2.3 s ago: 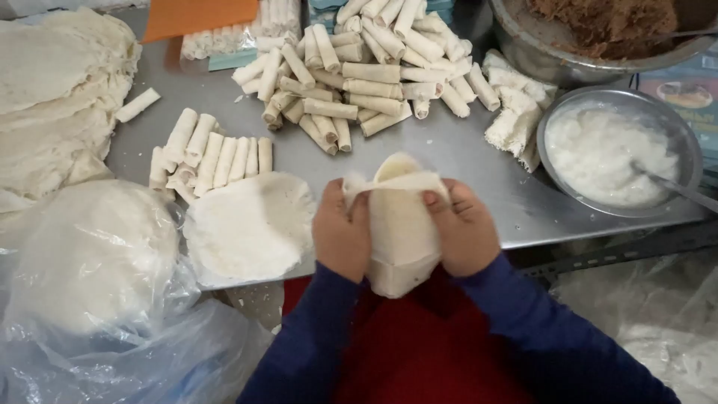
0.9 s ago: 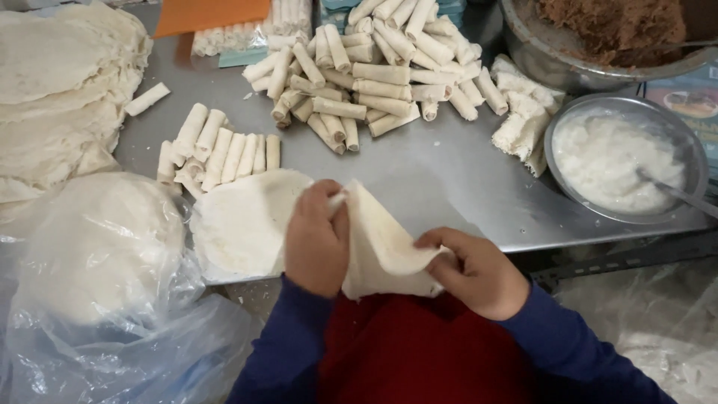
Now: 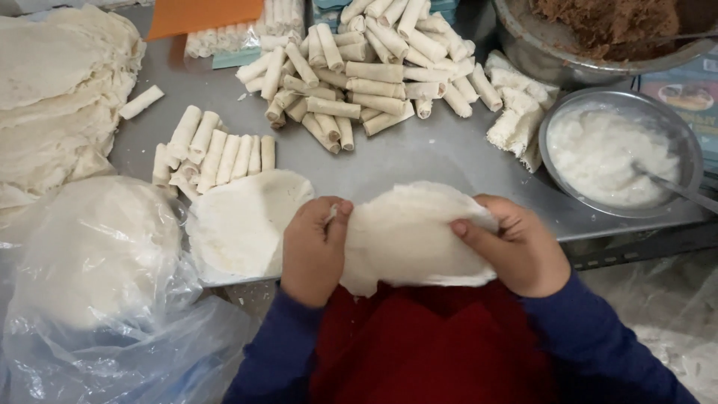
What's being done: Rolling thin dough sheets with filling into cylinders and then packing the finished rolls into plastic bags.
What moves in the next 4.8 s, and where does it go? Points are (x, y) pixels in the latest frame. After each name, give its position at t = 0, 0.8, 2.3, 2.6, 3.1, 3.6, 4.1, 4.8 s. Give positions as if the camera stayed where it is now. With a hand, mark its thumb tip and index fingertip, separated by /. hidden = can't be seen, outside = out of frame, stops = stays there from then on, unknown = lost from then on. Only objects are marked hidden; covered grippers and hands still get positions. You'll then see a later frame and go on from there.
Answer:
thin round dough wrapper: (421, 236) (455, 218) (434, 225) (435, 244) (438, 241) (437, 245) (437, 246) (443, 229)
creased dough wrapper with torn strip: hidden (315, 219) (248, 222) stops
left hand: (346, 199)/(346, 208) (278, 193)/(282, 206) (420, 275)/(423, 254) (426, 238)/(405, 213) (403, 220)/(402, 209) (431, 248)/(416, 226) (407, 243)/(405, 230) (406, 247)/(411, 212)
right hand: (455, 224)/(449, 216) (514, 203)/(512, 193) (427, 221)/(425, 210) (431, 234)/(426, 227) (436, 225)/(429, 222) (444, 222)/(434, 217) (435, 243)/(436, 224) (429, 241)/(442, 215)

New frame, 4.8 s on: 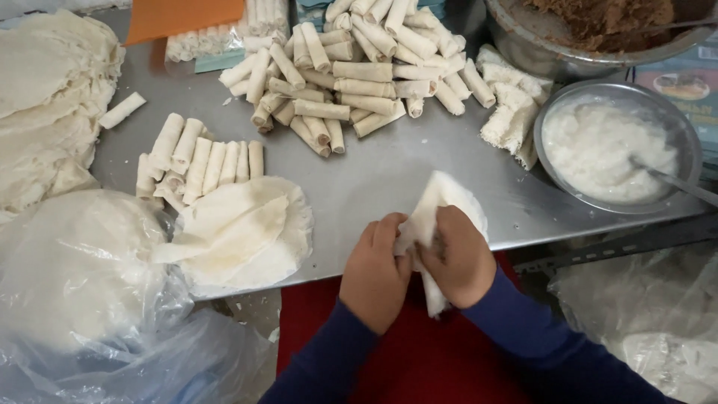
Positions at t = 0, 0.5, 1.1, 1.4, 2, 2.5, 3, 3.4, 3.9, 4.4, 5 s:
thin round dough wrapper: (435, 230) (417, 235) (412, 255) (415, 233) (413, 265) (447, 193) (501, 127) (417, 188) (407, 206) stops
thin round dough wrapper: hidden hidden hidden hidden hidden (311, 210) (248, 214) (246, 220) stops
left hand: (399, 251)/(402, 215) (367, 242)/(370, 202) (416, 227)/(397, 198) (394, 227)/(397, 216) (385, 218)/(370, 201) (244, 207)/(249, 200) (219, 215)/(143, 206) (403, 251)/(406, 240) (424, 284)/(402, 256) (410, 263)/(415, 263) (412, 269)/(418, 264)
right hand: (422, 241)/(435, 214) (441, 234)/(439, 211) (404, 230)/(416, 207) (411, 227)/(418, 214) (425, 215)/(426, 210) (511, 156)/(501, 161) (521, 87)/(502, 99) (492, 226)/(501, 186) (555, 209)/(582, 162) (377, 215)/(384, 158) (366, 215)/(365, 165)

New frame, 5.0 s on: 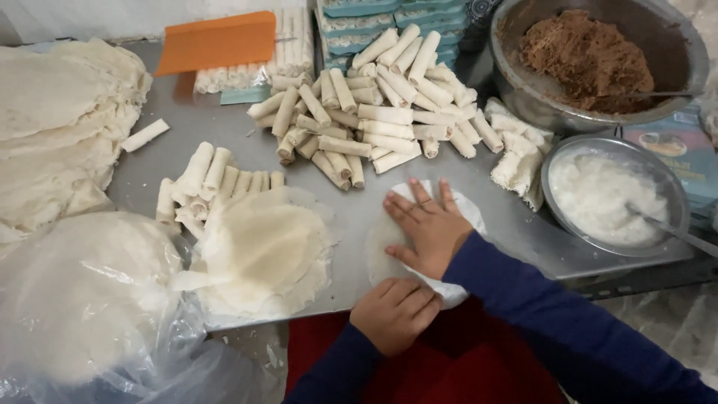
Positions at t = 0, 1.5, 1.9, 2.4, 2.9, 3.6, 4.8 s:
metal fork: (651, 94) (617, 72) (471, 262) (472, 270) (469, 239) (465, 261) (661, 127)
left hand: (433, 303)/(440, 299) (427, 323)/(432, 318) (434, 302)/(438, 298) (426, 300)/(427, 298) (428, 304)/(426, 301) (427, 307)/(425, 301) (425, 301)/(426, 294)
right hand: (386, 249)/(386, 200) (675, 79)/(627, 71) (502, 266)/(471, 263) (507, 276)/(483, 273) (499, 255)/(469, 241) (489, 275)/(464, 261) (583, 201)/(581, 202)

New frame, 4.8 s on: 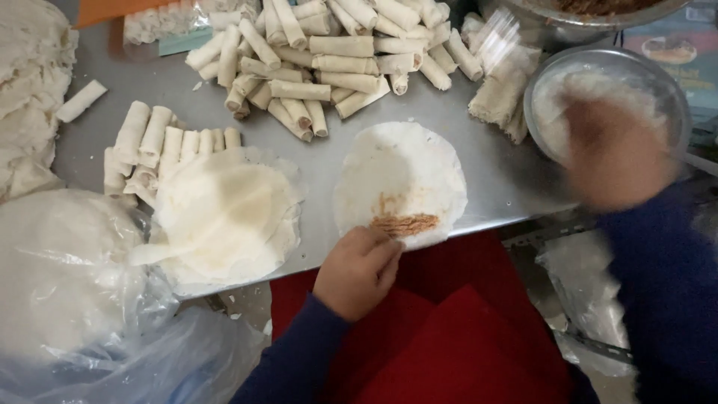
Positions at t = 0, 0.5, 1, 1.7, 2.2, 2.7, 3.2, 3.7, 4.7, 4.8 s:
thin round dough wrapper: (401, 184) (402, 172) (399, 165) (400, 193) (396, 182) (399, 178) (402, 174) (401, 170) (406, 181) (410, 189)
left hand: (397, 250)/(398, 243) (398, 214)/(396, 202) (359, 209)/(361, 199) (388, 243)/(395, 229) (391, 216)/(388, 204) (389, 204)/(387, 195) (390, 192)/(391, 184) (389, 183)/(387, 168) (389, 184)/(393, 167) (394, 189)/(394, 173)
right hand: (569, 125)/(567, 127) (410, 210)/(406, 198) (443, 192)/(440, 185) (426, 241)/(412, 228) (416, 213)/(412, 203) (419, 196)/(419, 191) (420, 186)/(417, 177) (410, 178)/(408, 166) (413, 189)/(410, 172) (417, 202)/(412, 178)

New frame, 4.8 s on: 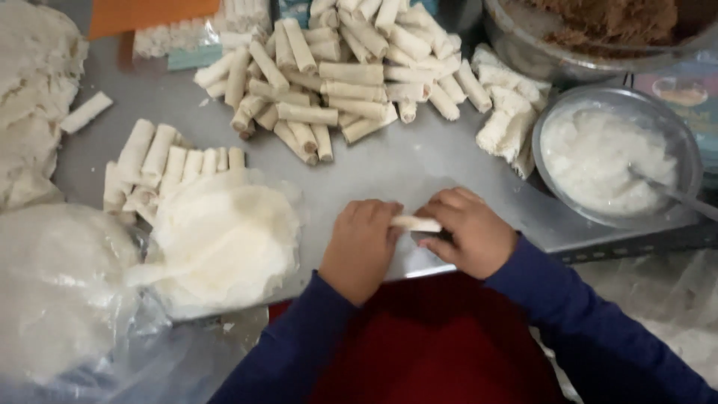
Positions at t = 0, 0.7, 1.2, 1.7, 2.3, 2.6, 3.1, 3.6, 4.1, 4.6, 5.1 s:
thin round dough wrapper: (415, 223) (259, 162) (101, 170) stops
thin round dough wrapper: (224, 240) (224, 240) (224, 240) (216, 233) (353, 156) (435, 211) (428, 216) stops
metal fork: (637, 46) (637, 46) (637, 46) (637, 46) (637, 46) (637, 46) (637, 46) (637, 46) (637, 46) (602, 15) (569, 66)
left hand: (398, 222)/(399, 205) (265, 187)/(249, 167) (121, 189)/(118, 170) (301, 218)/(290, 210) (372, 194)/(390, 165) (409, 289)/(424, 280) (407, 288)/(418, 284) (410, 288)/(417, 284) (411, 285)/(416, 282) (412, 288)/(418, 281) (404, 290)/(420, 278)
right hand: (421, 235)/(417, 211) (425, 215)/(430, 194) (426, 218)/(425, 205) (426, 217)/(427, 209) (562, 217)/(590, 176) (553, 227)/(578, 177) (396, 206)/(398, 151) (380, 209)/(372, 157) (552, 168)/(556, 166) (638, 12)/(618, 1) (634, 102)/(621, 94)

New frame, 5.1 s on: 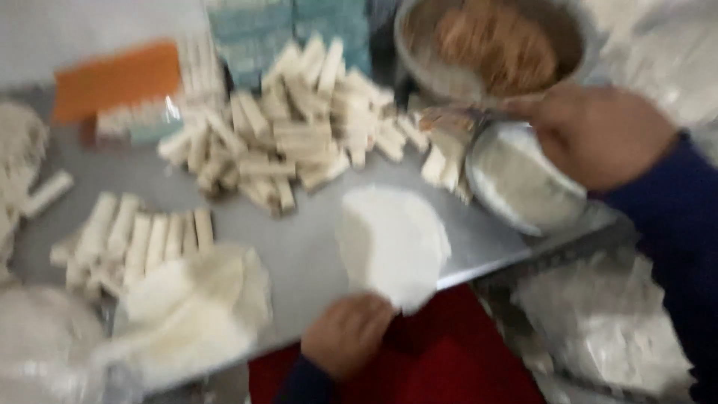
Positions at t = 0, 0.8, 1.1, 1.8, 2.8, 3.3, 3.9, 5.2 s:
thin round dough wrapper: (394, 246) (394, 246) (394, 246) (394, 248) (390, 239) (386, 249) (377, 242) (381, 238)
metal fork: (482, 111) (434, 272) (431, 257) hidden (553, 81) stops
left hand: (380, 324)/(393, 311) (384, 316)/(385, 310) (383, 312)/(386, 309) (387, 311)/(383, 305) (356, 282)/(358, 269) (383, 290)/(388, 272) (378, 272)/(375, 264) (367, 243)/(368, 239)
right hand: (536, 134)/(526, 129) (477, 270)/(453, 268) (473, 261)/(444, 252) (507, 175)/(499, 170) (437, 260)/(428, 254) (413, 285)/(406, 274) (402, 258)/(399, 255) (397, 233)/(394, 230)

